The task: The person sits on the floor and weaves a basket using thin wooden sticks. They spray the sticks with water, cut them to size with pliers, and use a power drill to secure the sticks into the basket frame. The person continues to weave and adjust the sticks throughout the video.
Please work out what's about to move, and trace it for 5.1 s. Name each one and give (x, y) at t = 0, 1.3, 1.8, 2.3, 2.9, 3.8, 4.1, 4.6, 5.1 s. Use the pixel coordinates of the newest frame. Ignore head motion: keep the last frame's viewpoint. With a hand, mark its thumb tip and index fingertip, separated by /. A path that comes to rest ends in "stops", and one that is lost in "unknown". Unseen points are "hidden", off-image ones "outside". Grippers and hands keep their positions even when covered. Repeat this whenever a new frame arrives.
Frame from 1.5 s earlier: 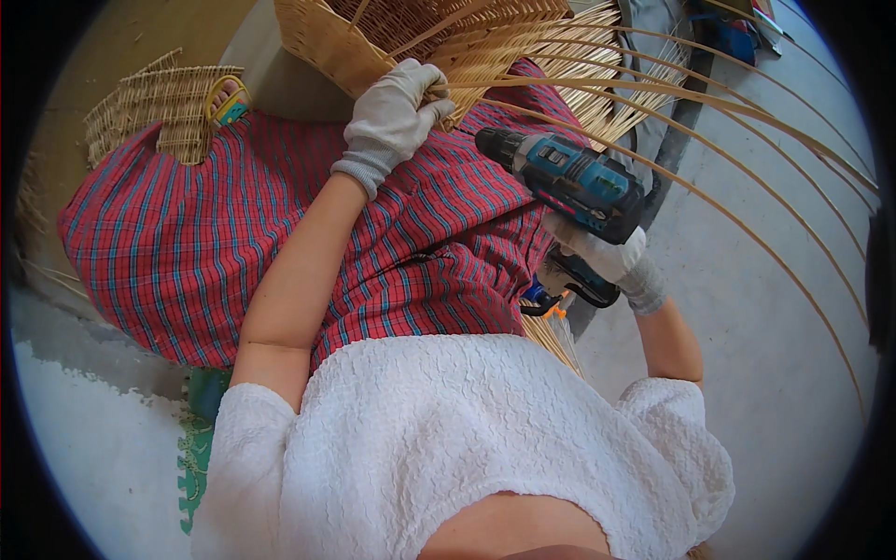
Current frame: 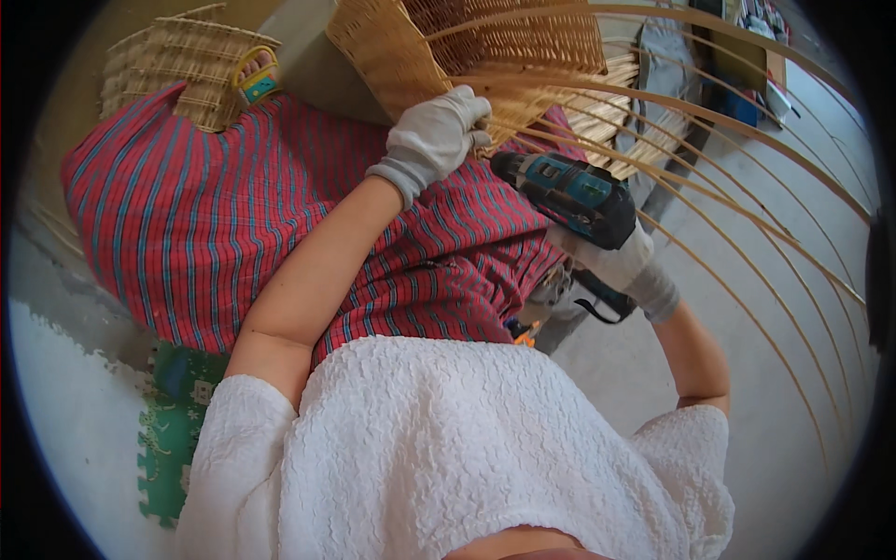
woven wicker basket: (469, 59) (497, 59) (494, 82) (492, 86) (492, 85) (464, 62) (472, 24) (502, 32) (491, 80)
teal and black cordless drill: (574, 203) (578, 265) (581, 239) (585, 233) (575, 239) (626, 263) (621, 264) (594, 239) (593, 254)
left hand: (482, 136)/(477, 121) (466, 129)/(435, 109) (486, 140)/(446, 111) (486, 148)/(448, 125) (488, 154)/(453, 135) (474, 153)/(445, 141) (558, 132)/(537, 120) (416, 56)/(414, 57) (490, 163)/(458, 128)
right hand: (559, 238)/(562, 202) (551, 300)/(558, 273) (553, 270)/(557, 252) (558, 266)/(565, 245) (559, 266)/(564, 240) (598, 295)/(598, 260) (587, 298)/(592, 276) (563, 271)/(565, 247) (563, 286)/(564, 267)

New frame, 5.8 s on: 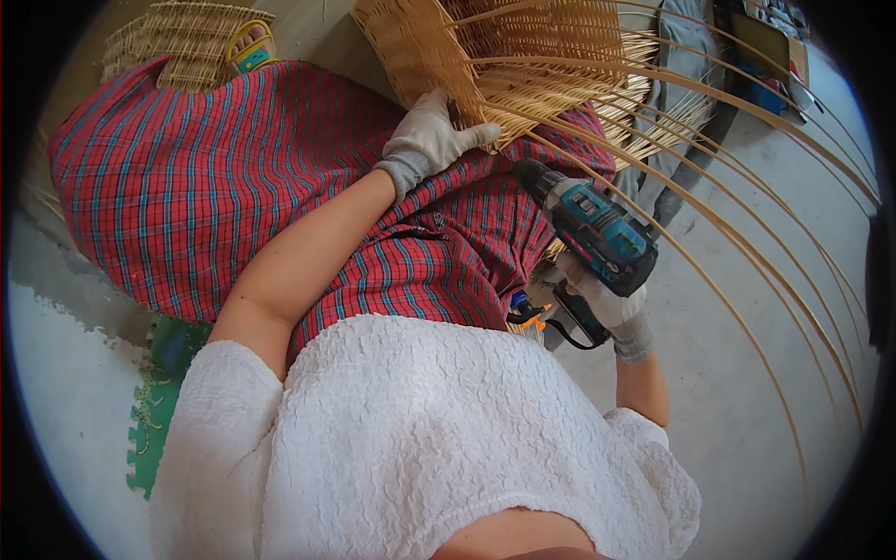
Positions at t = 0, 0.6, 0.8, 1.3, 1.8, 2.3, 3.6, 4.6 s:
woven wicker basket: (493, 59) (495, 61) (495, 63) (494, 68) (498, 69) (498, 58) (501, 10) (509, 58)
teal and black cordless drill: (594, 231) (592, 237) (589, 238) (587, 243) (585, 243) (588, 219) (603, 227) (610, 239)
left hand: (495, 132)/(455, 106) (498, 132)/(456, 108) (498, 133)/(458, 110) (494, 142)/(467, 118) (499, 142)/(470, 119) (497, 135)/(469, 112) (469, 69)/(459, 86) (513, 117)/(468, 91)
right hand: (565, 262)/(569, 245) (569, 270)/(574, 251) (570, 279)/(576, 255) (572, 283)/(578, 249) (570, 279)/(568, 251) (565, 254)/(567, 229) (569, 266)/(575, 230) (576, 266)/(583, 248)

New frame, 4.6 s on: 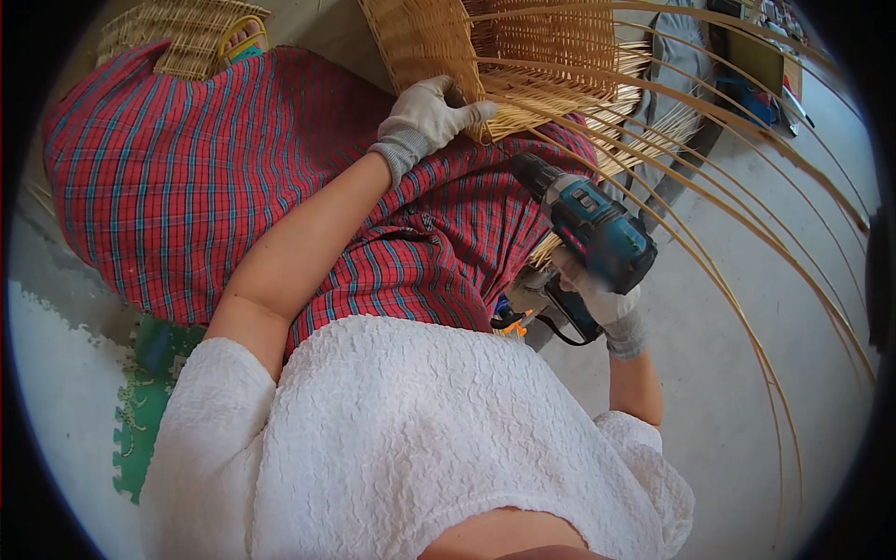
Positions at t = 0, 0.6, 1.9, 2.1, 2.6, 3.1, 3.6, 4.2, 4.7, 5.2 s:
woven wicker basket: (493, 59) (493, 64) (494, 57) (496, 44) (489, 12) (500, 11) stops
teal and black cordless drill: (591, 228) (587, 229) (582, 211) (584, 208) (578, 307) (549, 310) (496, 274) (508, 248) (507, 248) (546, 283)
left hand: (495, 114)/(453, 90) (496, 120)/(447, 90) (495, 120)/(451, 90) (495, 111)/(450, 87) (456, 149)/(427, 112) (555, 281)/(539, 285) (510, 303)/(504, 286) (500, 239)/(486, 233) (501, 238)/(488, 230) outside
right hand: (558, 255)/(564, 238) (561, 263)/(565, 239) (561, 249)/(564, 213) (568, 251)/(576, 209) (570, 333)/(571, 294) (522, 316)/(552, 282) (494, 268)/(490, 264) (525, 247)/(506, 256) (530, 252)/(513, 270) (494, 151)/(509, 130)

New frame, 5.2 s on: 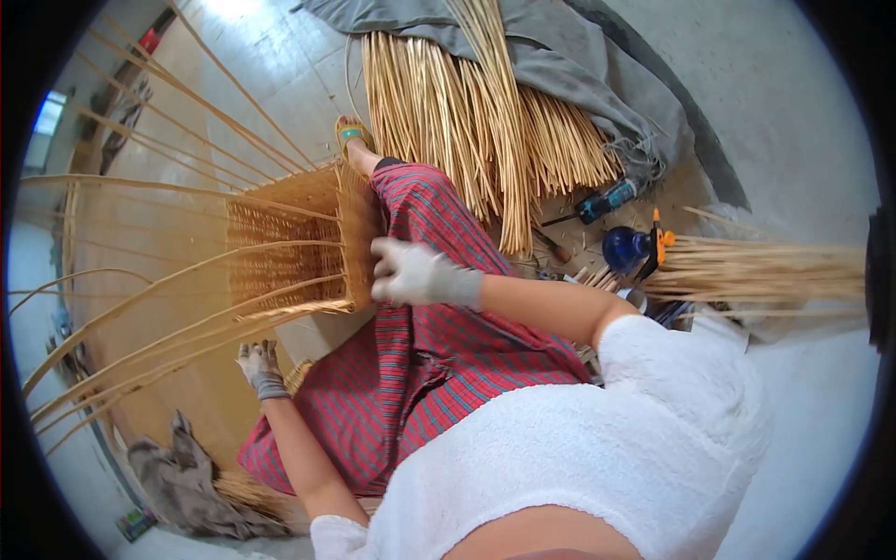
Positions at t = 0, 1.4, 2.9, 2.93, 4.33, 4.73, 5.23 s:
woven wicker basket: (301, 241) (304, 284) (302, 292) (302, 290) (267, 293) (276, 288) (307, 245)
left hand: (256, 341)/(245, 336) (286, 358)/(275, 357) (280, 354)/(268, 354) (274, 352)/(262, 352) (278, 312)/(257, 319) (287, 301)/(266, 320) (303, 304)/(268, 324)
right hand: (388, 285)/(387, 253) (366, 245)/(364, 205) (331, 197)/(336, 174) (338, 208)/(345, 184) (335, 341)/(309, 334) (367, 336)/(338, 332) (322, 142)/(324, 135)

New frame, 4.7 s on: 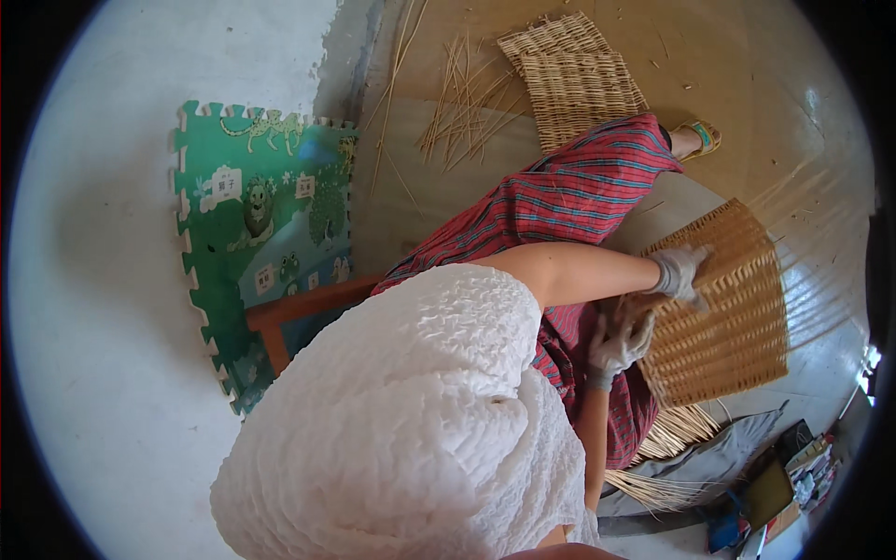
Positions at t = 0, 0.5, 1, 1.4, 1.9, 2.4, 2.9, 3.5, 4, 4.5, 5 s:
woven wicker basket: (711, 305) (696, 322) (683, 316) (679, 323) (687, 373) (700, 387) (700, 382) (682, 361) (683, 375) (683, 368) (689, 381)
left hand: (697, 310)/(710, 243) (681, 327)/(709, 273) (637, 250)/(671, 232) (625, 256)/(655, 232) (658, 309)/(690, 298) (665, 329)/(682, 338) (671, 333)/(684, 336) (664, 314)/(677, 324) (740, 347)/(729, 347) (665, 383)/(664, 366) (739, 378)/(735, 377)
right hand: (607, 315)/(636, 304) (708, 410)/(712, 401) (648, 380)/(652, 377) (634, 389)/(651, 395) (732, 395)/(774, 400) (643, 443)/(654, 435) (680, 442)/(704, 433) (647, 441)/(648, 444) (651, 406)/(673, 390) (637, 441)/(658, 451) (649, 427)/(666, 416)

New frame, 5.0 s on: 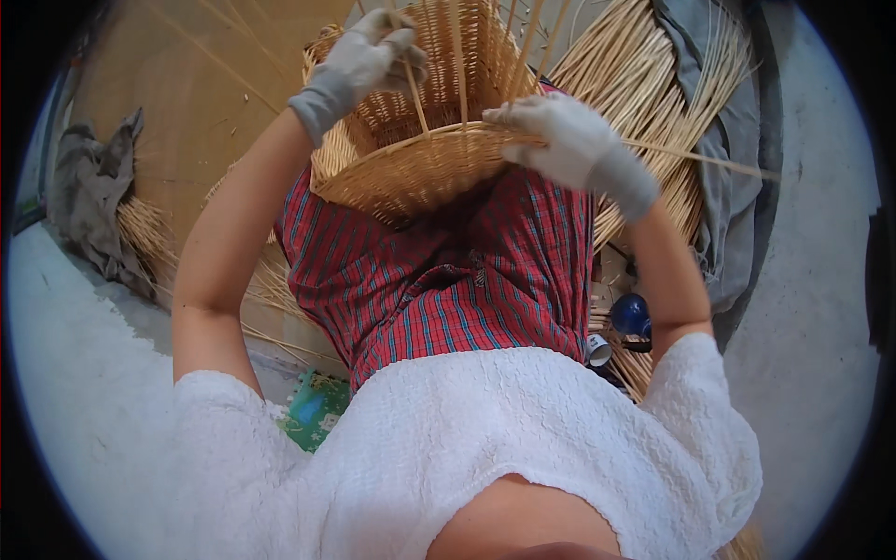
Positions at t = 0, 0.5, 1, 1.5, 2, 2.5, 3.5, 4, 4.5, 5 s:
woven wicker basket: (424, 109) (428, 109) (431, 107) (436, 97) (446, 96) (444, 83) (440, 90) (434, 89) (434, 93) (418, 103)
left hand: (410, 30)/(422, 30) (473, 122)/(490, 118) (480, 122)/(510, 114) (470, 109)/(528, 112) (494, 150)/(514, 108) (471, 152)/(481, 125) (490, 146)/(529, 124) (487, 148)/(528, 122) (486, 148)/(527, 125) (469, 146)/(504, 118)
right hand: (506, 146)/(494, 119) (619, 140)/(621, 131) (577, 133)/(567, 134) (572, 113)/(576, 114) (643, 79)/(632, 61) (487, 104)/(487, 75) (637, 59)/(621, 40) (638, 69)/(627, 47) (621, 75)/(605, 59) (555, 112)/(547, 88)

